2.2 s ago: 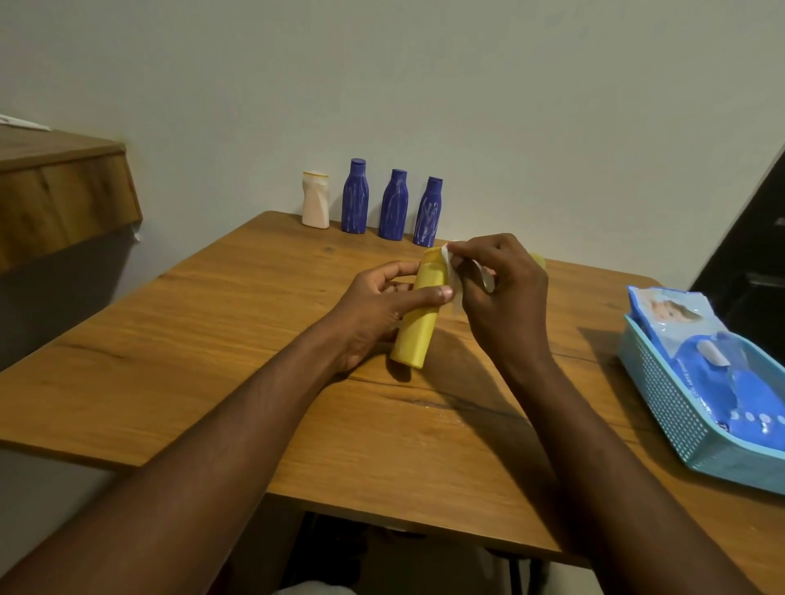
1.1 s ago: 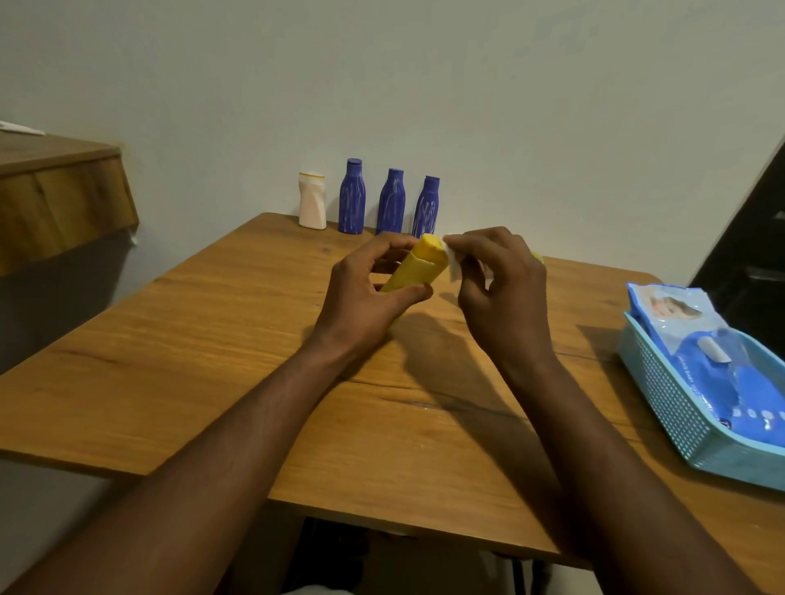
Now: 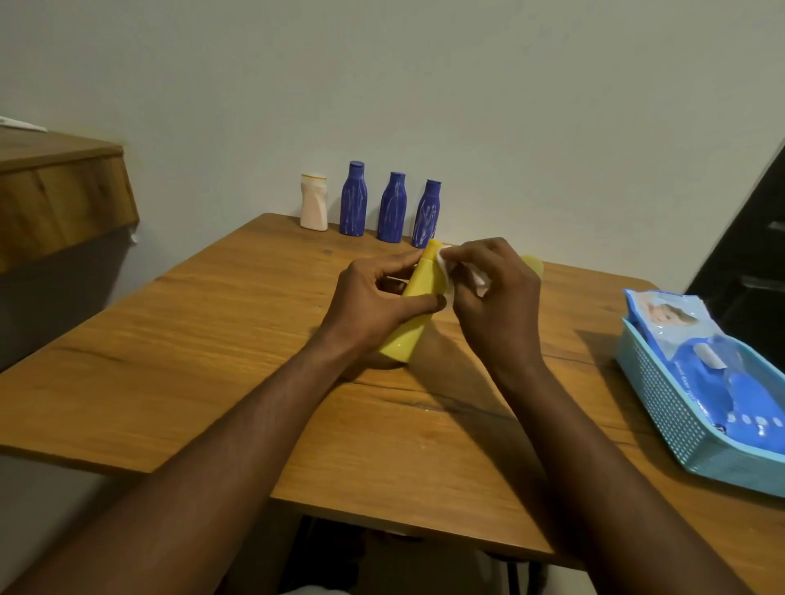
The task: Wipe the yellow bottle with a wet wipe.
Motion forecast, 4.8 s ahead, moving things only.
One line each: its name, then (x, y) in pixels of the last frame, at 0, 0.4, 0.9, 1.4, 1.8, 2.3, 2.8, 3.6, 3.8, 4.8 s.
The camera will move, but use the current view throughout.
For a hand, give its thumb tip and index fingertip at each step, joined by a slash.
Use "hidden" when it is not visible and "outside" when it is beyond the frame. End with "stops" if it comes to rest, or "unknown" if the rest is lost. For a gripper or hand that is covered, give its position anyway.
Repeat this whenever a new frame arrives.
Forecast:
yellow bottle: (416, 301) (413, 303) (424, 302) (418, 289) (419, 289) (417, 295) (411, 293) (402, 295) (398, 292) (380, 281)
white wet wipe: (449, 266) (428, 266) (447, 271) (454, 285) (453, 288) (449, 285) (438, 293) (438, 315) (430, 330) (391, 317)
left hand: (440, 297)/(425, 245) (432, 298)/(425, 253) (432, 275)/(427, 248) (415, 267)/(417, 247) (415, 266)/(412, 246) (418, 272)/(416, 256) (416, 272)/(417, 276) (394, 271)/(405, 281) (388, 266)/(392, 277) (372, 263)/(369, 273)
right hand: (449, 273)/(447, 252) (434, 282)/(426, 260) (448, 271)/(446, 253) (440, 275)/(434, 264) (432, 279)/(425, 265) (436, 284)/(423, 264) (430, 292)/(416, 280) (418, 317)/(397, 302) (426, 312)/(409, 299) (401, 338)/(382, 331)

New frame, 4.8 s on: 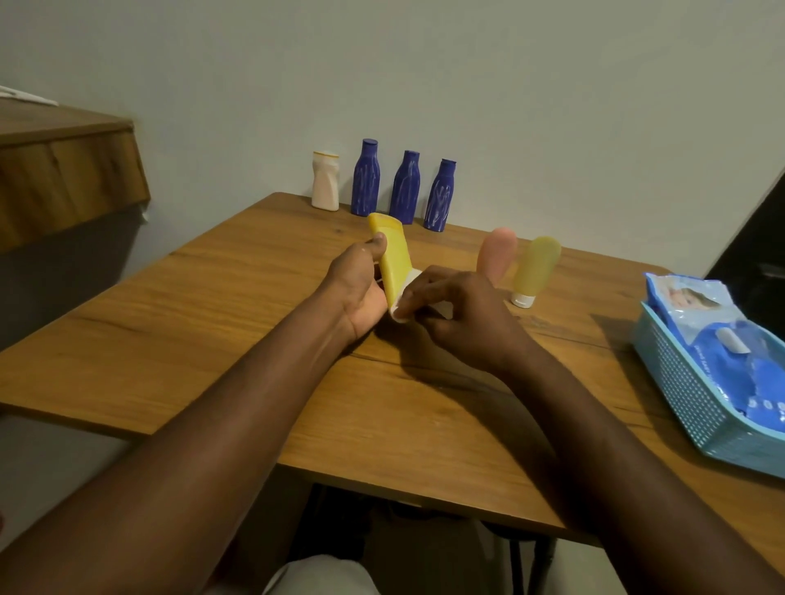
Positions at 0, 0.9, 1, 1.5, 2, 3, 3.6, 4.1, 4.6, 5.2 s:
yellow bottle: (394, 260) (386, 274) (384, 272) (390, 267) (430, 293) (419, 281) (434, 277) (431, 284) (427, 254) (424, 261)
white wet wipe: (406, 294) (413, 291) (401, 292) (432, 306) (469, 267) (446, 286) (460, 263) (464, 236) (466, 256) (452, 257)
left hand: (386, 240)/(383, 252) (377, 259)/(366, 262) (378, 258)/(366, 263) (377, 253)/(369, 260) (425, 266)/(428, 272) (445, 243)/(445, 267) (446, 245)/(424, 240) (459, 256)/(435, 229) (455, 265)/(441, 232) (439, 232)/(417, 213)
right hand: (416, 316)/(396, 308) (422, 303)/(409, 290) (411, 309)/(397, 294) (432, 290)/(414, 275) (476, 254)/(461, 243) (455, 266)/(450, 255) (457, 256)/(453, 254) (467, 235)/(468, 225) (475, 231)/(469, 227) (461, 245)/(456, 233)

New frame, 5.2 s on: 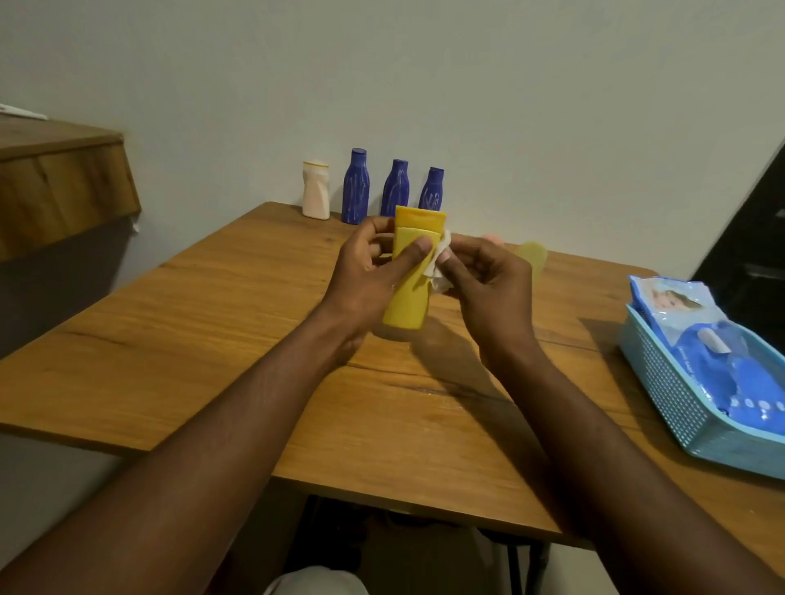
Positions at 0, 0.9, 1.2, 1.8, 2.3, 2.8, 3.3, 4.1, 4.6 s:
yellow bottle: (412, 269) (396, 266) (382, 260) (380, 263) (379, 266) (388, 266) (441, 300) (433, 256) (438, 249)
white wet wipe: (439, 264) (445, 252) (395, 270) (400, 270) (422, 251) (432, 297) (465, 251) (511, 280) (505, 284)
left hand: (425, 240)/(405, 222) (404, 252)/(391, 267) (394, 246)/(388, 267) (399, 251)/(388, 268) (404, 254)/(390, 269) (408, 257)/(394, 268) (453, 308)/(451, 300) (451, 266)/(427, 230) (454, 254)/(437, 225)
right hand: (448, 252)/(442, 240) (454, 252)/(454, 240) (407, 290)/(395, 268) (410, 289)/(399, 267) (421, 283)/(409, 264) (444, 271)/(427, 260) (474, 246)/(469, 236) (526, 249)/(525, 243) (519, 254)/(517, 248)

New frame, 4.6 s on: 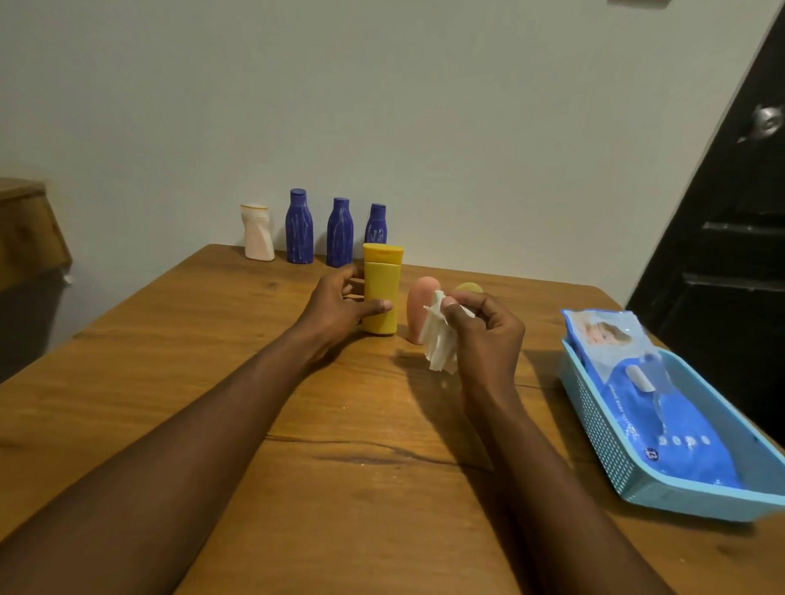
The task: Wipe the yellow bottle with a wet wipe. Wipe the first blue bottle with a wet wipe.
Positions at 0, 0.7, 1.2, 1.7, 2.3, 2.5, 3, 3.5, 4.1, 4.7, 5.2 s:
white wet wipe: (439, 332) (441, 331) (430, 317) (424, 196) (403, 228) (403, 227) (401, 159) (384, 276) (373, 330) (332, 380) (328, 380)
blue bottle: (377, 226) (377, 226) (377, 226) (377, 226) (375, 240) (376, 234) (345, 128) (335, 297) (353, 362) (319, 347) (324, 352)
left hand: (392, 300)/(374, 270) (392, 305)/(375, 273) (347, 285)/(352, 250) (364, 210)/(358, 193) (386, 222)/(377, 210) (384, 217)/(378, 204) (364, 71)/(342, 53) (356, 228)/(344, 223) (354, 299)/(353, 309) (325, 288)/(321, 301) (335, 295)/(332, 312)
right hand: (450, 302)/(448, 295) (452, 302)/(450, 295) (436, 292)/(441, 276) (430, 176)/(432, 162) (404, 215)/(401, 213) (406, 211)/(401, 210) (408, 131)/(402, 132) (384, 238)/(380, 232) (365, 322)/(355, 320) (344, 388)/(323, 378) (343, 386)/(317, 382)

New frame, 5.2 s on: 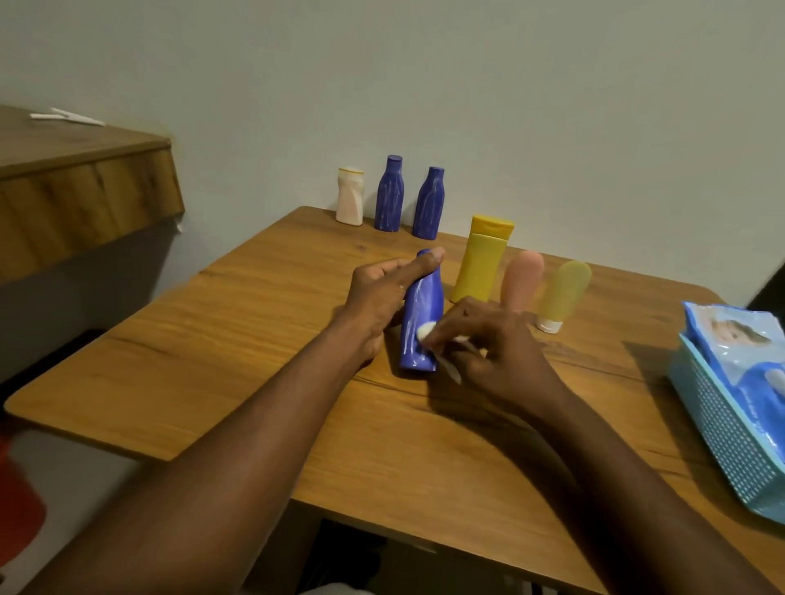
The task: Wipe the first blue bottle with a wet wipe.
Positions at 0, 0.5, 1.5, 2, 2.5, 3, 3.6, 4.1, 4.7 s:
white wet wipe: (432, 337) (455, 293) (439, 344) (450, 297) (455, 350) (454, 343) (446, 313) (475, 289) (481, 269)
blue bottle: (422, 313) (434, 326) (431, 326) (435, 330) (425, 310) (421, 307) (434, 322) (451, 330) (459, 330)
left hand: (443, 257)/(435, 274) (456, 267)/(447, 284) (453, 260)/(444, 280) (452, 265)/(444, 282) (420, 246)/(417, 265) (410, 244)/(412, 265) (441, 260)/(432, 278) (458, 265)/(462, 277) (458, 266)/(471, 281)
right hand: (444, 346)/(422, 337) (459, 293)/(455, 279) (445, 337)/(430, 330) (458, 304)/(452, 286) (458, 343)/(446, 336) (450, 328)/(447, 310) (451, 319)/(444, 302) (482, 282)/(477, 264) (491, 281)/(486, 261)

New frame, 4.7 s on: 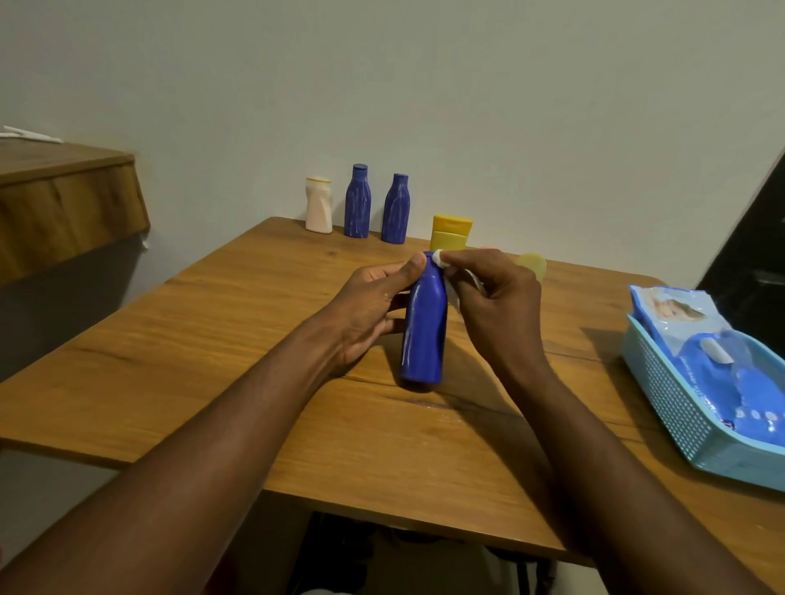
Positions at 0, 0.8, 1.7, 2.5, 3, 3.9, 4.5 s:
white wet wipe: (442, 261) (456, 261) (449, 258) (433, 274) (412, 284) (405, 299) (415, 308)
blue bottle: (426, 321) (431, 310) (409, 299) (413, 313) (411, 324) (410, 316) (409, 312)
left hand: (420, 260)/(434, 275) (429, 269)/(436, 250) (432, 279)/(430, 250) (411, 255)/(417, 248) (404, 260)/(417, 270) (399, 257)/(405, 261) (399, 254)/(402, 261)
right hand: (451, 272)/(445, 254) (470, 259)/(454, 239) (468, 270)/(445, 255) (431, 294)/(426, 267) (418, 315)/(402, 295) (410, 326)/(397, 312) (420, 318)/(410, 322)

